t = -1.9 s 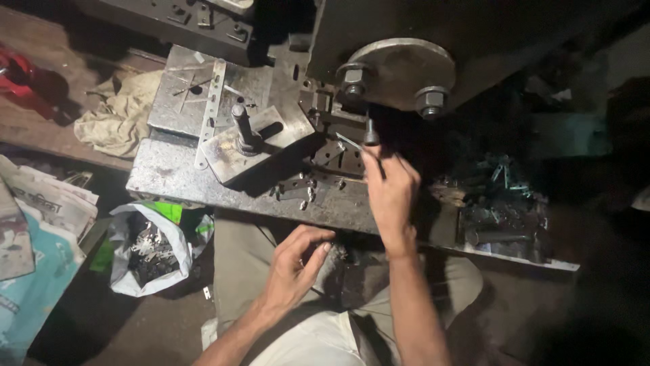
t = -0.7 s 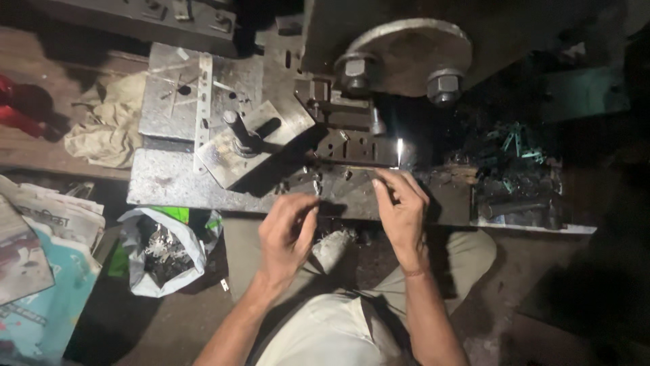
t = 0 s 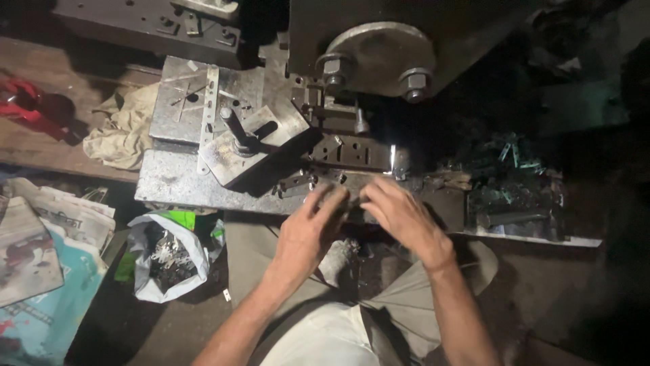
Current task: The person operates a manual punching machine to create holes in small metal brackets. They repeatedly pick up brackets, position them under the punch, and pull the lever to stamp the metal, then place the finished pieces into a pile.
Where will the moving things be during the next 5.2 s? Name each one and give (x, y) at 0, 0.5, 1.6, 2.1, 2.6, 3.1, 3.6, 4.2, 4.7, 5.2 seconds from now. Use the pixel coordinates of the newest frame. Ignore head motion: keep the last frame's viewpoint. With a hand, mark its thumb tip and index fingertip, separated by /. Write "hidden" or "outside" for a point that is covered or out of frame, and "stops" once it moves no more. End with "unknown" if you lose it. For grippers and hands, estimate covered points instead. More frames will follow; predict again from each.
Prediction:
flat metal strip with holes: (352, 201) (356, 146) (345, 108) (426, 168) (400, 165) (400, 170) (400, 170) (400, 170) hidden hidden
flat metal strip with holes: hidden hidden hidden hidden hidden (439, 182) (389, 207) (360, 201) (350, 172) (376, 139)
left hand: (340, 219)/(341, 194) (333, 181)/(318, 146) (329, 165)/(337, 118) (312, 163)/(328, 118) (318, 258)/(325, 230) (336, 255)/(339, 233) (390, 214)/(379, 192) (362, 199)/(362, 181) (338, 188)/(314, 136) (319, 213)/(307, 172)
right hand: (362, 210)/(366, 198) (377, 159)/(383, 152) (369, 126)/(368, 129) (441, 173)/(449, 161) (408, 179)/(427, 172) (421, 178)/(429, 180) (395, 218)/(398, 211) (366, 215)/(368, 211) (356, 190)/(357, 180) (374, 133)/(376, 126)

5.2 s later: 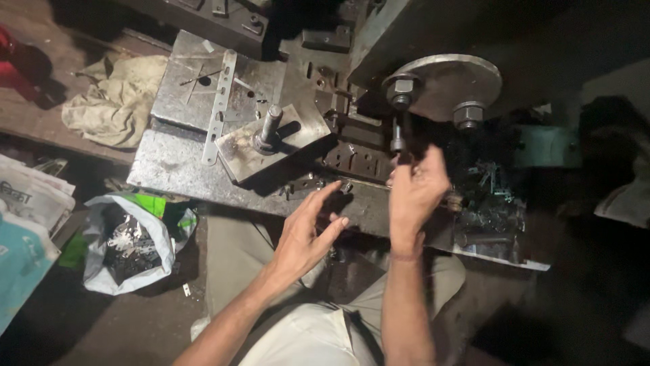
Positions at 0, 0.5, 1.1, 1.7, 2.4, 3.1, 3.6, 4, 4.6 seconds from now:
flat metal strip with holes: (404, 159) (391, 151) (348, 135) (355, 155) (389, 163) (393, 184) (360, 112) (354, 109) (359, 117)
left hand: (345, 221)/(338, 180) (339, 219)/(334, 181) (332, 246)/(333, 217) (331, 241)/(336, 218) (331, 226)/(333, 209) (305, 201)/(320, 186) (320, 192)/(346, 167) (325, 171)/(355, 139) (327, 159)/(347, 119)
right hand: (403, 153)/(406, 147) (388, 159)/(394, 161) (346, 140)/(352, 128) (361, 159)/(367, 149) (401, 177)/(401, 166) (409, 195)/(414, 187) (385, 132)/(388, 126) (381, 125)/(384, 122) (378, 132)/(391, 123)

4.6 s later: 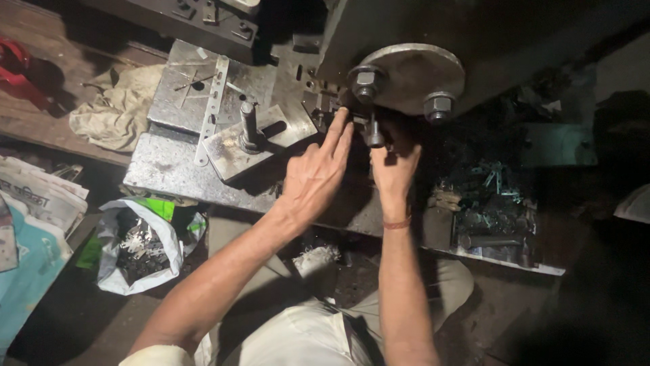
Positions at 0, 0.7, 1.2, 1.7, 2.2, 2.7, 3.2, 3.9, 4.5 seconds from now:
flat metal strip with holes: (359, 120) (399, 182) hidden hidden hidden hidden hidden hidden hidden
bunch of small metal offcuts: hidden (310, 187) (315, 202) (312, 212) (311, 219) (310, 222) (228, 220) (137, 263) hidden
left hand: (327, 160)/(345, 120) (293, 216)/(296, 183) (310, 226)/(309, 181) (308, 225)/(313, 187) (301, 221)/(319, 194) (301, 220)/(314, 203) (233, 226)/(235, 221) (131, 255)/(114, 253) (236, 245)/(240, 231)
right hand: (378, 134)/(390, 125) (334, 199)/(346, 180) (325, 215)/(333, 192) (314, 224)/(313, 206) (316, 225)/(317, 215) (317, 231)/(320, 218) (342, 225)/(353, 200) (364, 273)/(369, 254) (413, 196)/(428, 191)

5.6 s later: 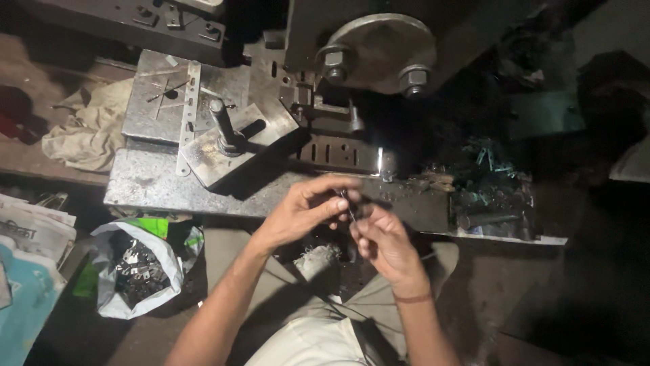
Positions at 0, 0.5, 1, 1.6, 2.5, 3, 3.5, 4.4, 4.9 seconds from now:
flat metal strip with holes: (351, 213) (382, 144) (362, 147) (386, 148) (381, 151) (347, 149) (340, 112) (345, 120) (439, 202)
left hand: (344, 203)/(353, 188) (324, 194)/(325, 176) (318, 187)/(317, 171) (319, 192)/(319, 176) (308, 177)/(303, 159) (325, 147)/(319, 136) (337, 170)/(333, 144) (331, 169)/(337, 131) (326, 184)/(335, 164)
right hand: (361, 221)/(354, 212) (371, 132)/(374, 132) (370, 161)/(370, 150) (379, 133)/(386, 139) (376, 143)/(375, 139) (362, 156)/(370, 149) (376, 127)/(378, 116) (365, 134)/(369, 134) (439, 206)/(447, 197)

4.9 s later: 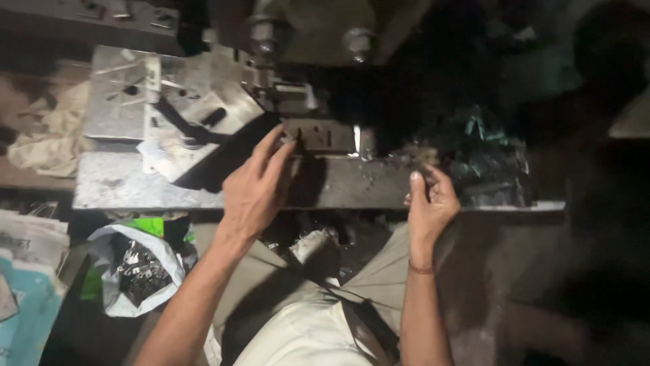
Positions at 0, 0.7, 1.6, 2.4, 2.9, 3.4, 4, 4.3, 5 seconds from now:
flat metal strip with holes: (414, 168) (371, 149) (364, 156) hidden hidden hidden hidden hidden hidden
flat metal strip with holes: hidden hidden (339, 192) (343, 156) (352, 113) (330, 122) (348, 133) (363, 149) (320, 131)
left hand: (288, 162)/(291, 140) (287, 179)/(287, 161) (341, 197)/(341, 178) (309, 164)/(310, 135) (276, 158)/(271, 137) (269, 152)/(262, 136) (255, 122)/(243, 75) (275, 130)/(268, 110) (294, 128)/(285, 114)
right hand: (414, 172)/(422, 162) (389, 159)/(376, 149) (354, 195)/(351, 185) (349, 169)/(349, 162) (347, 104)/(359, 114) (333, 135)/(336, 123) (369, 141)/(378, 130) (379, 159)/(391, 149) (342, 134)/(351, 128)

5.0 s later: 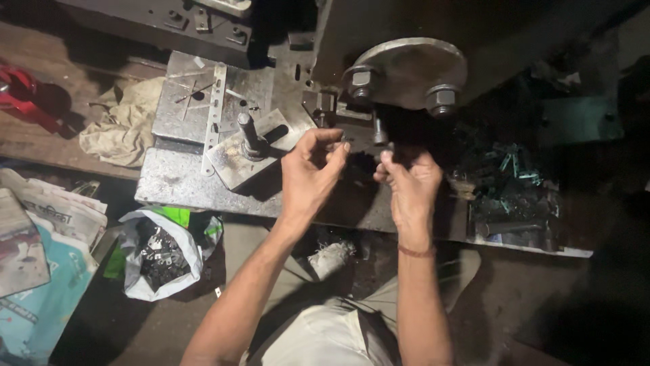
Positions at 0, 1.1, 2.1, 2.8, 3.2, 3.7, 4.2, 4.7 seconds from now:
flat metal strip with holes: (366, 149) (349, 115) (409, 183) hidden hidden hidden hidden hidden
flat metal strip with holes: hidden hidden hidden (435, 198) (446, 189) (380, 212) (367, 219) (393, 143)
short metal bracket piece: hidden hidden (340, 155) (319, 184) (145, 281) hidden hidden hidden
left hand: (344, 144)/(337, 130) (338, 167)/(351, 134) (325, 190)/(330, 170) (323, 201)/(327, 183) (162, 275)/(152, 272) (248, 245)/(249, 229) (361, 211)/(365, 195) (324, 176)/(319, 157)
right hand: (384, 155)/(393, 150) (372, 127)/(374, 130) (407, 194)/(421, 187) (435, 202)/(441, 203) (450, 209)/(458, 206) (394, 224)/(401, 216) (369, 233)/(369, 224) (396, 139)/(404, 144)

